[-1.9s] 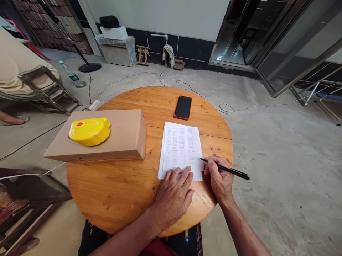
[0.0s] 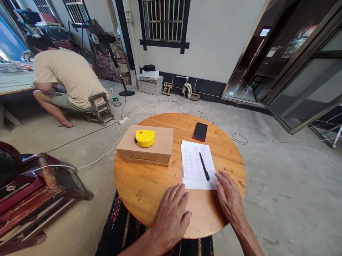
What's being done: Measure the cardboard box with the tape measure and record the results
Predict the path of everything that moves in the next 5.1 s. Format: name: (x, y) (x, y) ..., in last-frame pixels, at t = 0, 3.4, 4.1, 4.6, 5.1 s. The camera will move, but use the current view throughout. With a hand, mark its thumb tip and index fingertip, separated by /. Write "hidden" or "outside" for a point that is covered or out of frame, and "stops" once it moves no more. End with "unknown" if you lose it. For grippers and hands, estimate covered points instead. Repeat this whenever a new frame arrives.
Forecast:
black pen: (204, 166) (207, 162) (196, 154) stops
left hand: (187, 212)/(191, 195) (178, 207)/(185, 205) (130, 200)/(131, 199) unknown
right hand: (218, 182)/(214, 175) (211, 166)/(211, 164) (203, 158)/(201, 158) (200, 158)/(198, 158) (199, 159)/(198, 157)

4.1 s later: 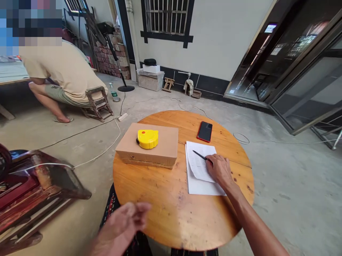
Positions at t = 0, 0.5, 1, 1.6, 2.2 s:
right hand: (209, 161)/(206, 160) (206, 161)/(204, 160) (205, 162)/(203, 159) (220, 168)/(213, 164) (219, 164)/(213, 162)

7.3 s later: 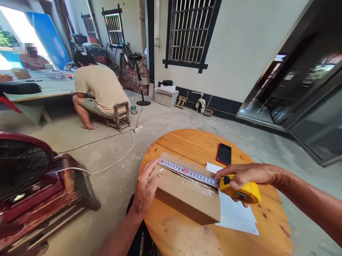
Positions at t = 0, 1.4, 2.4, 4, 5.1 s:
yellow tape measure: (240, 190) (264, 215) (255, 210) outside outside
brown cardboard box: (187, 188) (190, 191) (188, 191) (185, 175) (185, 176)
right hand: (232, 188)/(218, 189) (254, 210)/(234, 207) (248, 207)/(229, 204) (199, 247)/outside (209, 248)/(194, 251)

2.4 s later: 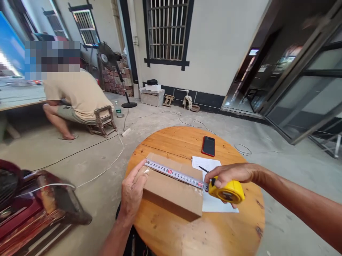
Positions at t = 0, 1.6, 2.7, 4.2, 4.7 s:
yellow tape measure: (227, 191) (190, 251) (191, 255) outside outside
brown cardboard box: (172, 186) (168, 170) (168, 171) (166, 174) (166, 174)
left hand: (146, 173)/(146, 161) (147, 177)/(141, 164) (147, 177)/(141, 164) (160, 188)/(161, 196) (170, 199)/(171, 209)
right hand: (220, 189)/(208, 190) (181, 234)/(181, 244) (186, 232)/(178, 239) outside outside

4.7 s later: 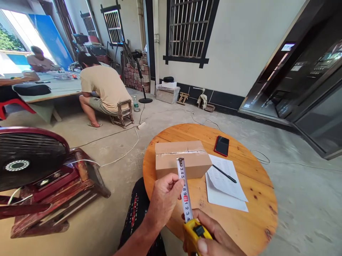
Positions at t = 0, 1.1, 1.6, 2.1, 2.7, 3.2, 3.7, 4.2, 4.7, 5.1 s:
yellow tape measure: (198, 237) (199, 201) (193, 185) (194, 188) (194, 189) (195, 196) (196, 197) (196, 197) (205, 207) (211, 217)
brown cardboard box: (182, 159) (180, 156) (179, 155) (179, 156) (179, 156) (180, 157) (180, 157) (180, 157) (182, 157) (177, 146)
left hand: (185, 180)/(184, 188) (167, 169)/(172, 165) (164, 167)/(168, 164) (165, 167)/(169, 165) (165, 167)/(169, 165) (165, 168)/(169, 165) (166, 167)/(169, 164) (165, 167)/(169, 164) (166, 168)/(169, 163) (168, 134)/(171, 131)
right hand: (201, 245)/(186, 231) (194, 178)/(187, 185) (189, 165)/(182, 181) (190, 167)/(183, 184) (191, 168)/(182, 186) (192, 174)/(182, 185) (192, 174)/(184, 186) (192, 174)/(185, 186) (201, 192)/(192, 189) (212, 203)/(198, 193)

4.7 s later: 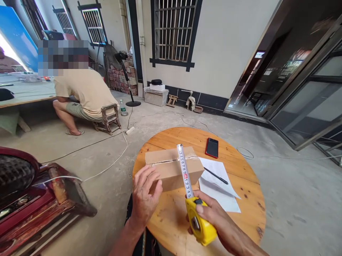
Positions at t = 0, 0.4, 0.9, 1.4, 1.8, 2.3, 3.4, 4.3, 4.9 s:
yellow tape measure: (200, 221) (208, 230) (210, 223) (188, 182) (186, 181) (184, 183) (204, 236) (170, 154) (170, 153)
brown cardboard box: (174, 167) (168, 154) (175, 162) (174, 160) (174, 160) (174, 160) (174, 160) (174, 160) (170, 162)
left hand: (157, 180)/(161, 175) (158, 142)/(161, 138) (168, 149)/(171, 144) (157, 173)/(159, 167) (155, 172)/(159, 166) (156, 172)/(160, 166) (153, 174)/(153, 166) (159, 209)/(161, 206) (154, 177)/(144, 163)
right hand: (195, 206)/(186, 202) (207, 215)/(193, 203) (205, 205)/(194, 204) (183, 166)/(177, 178) (181, 165)/(176, 177) (181, 167)/(174, 179) (198, 243)/(192, 233) (172, 162)/(166, 149) (191, 176)/(189, 165)

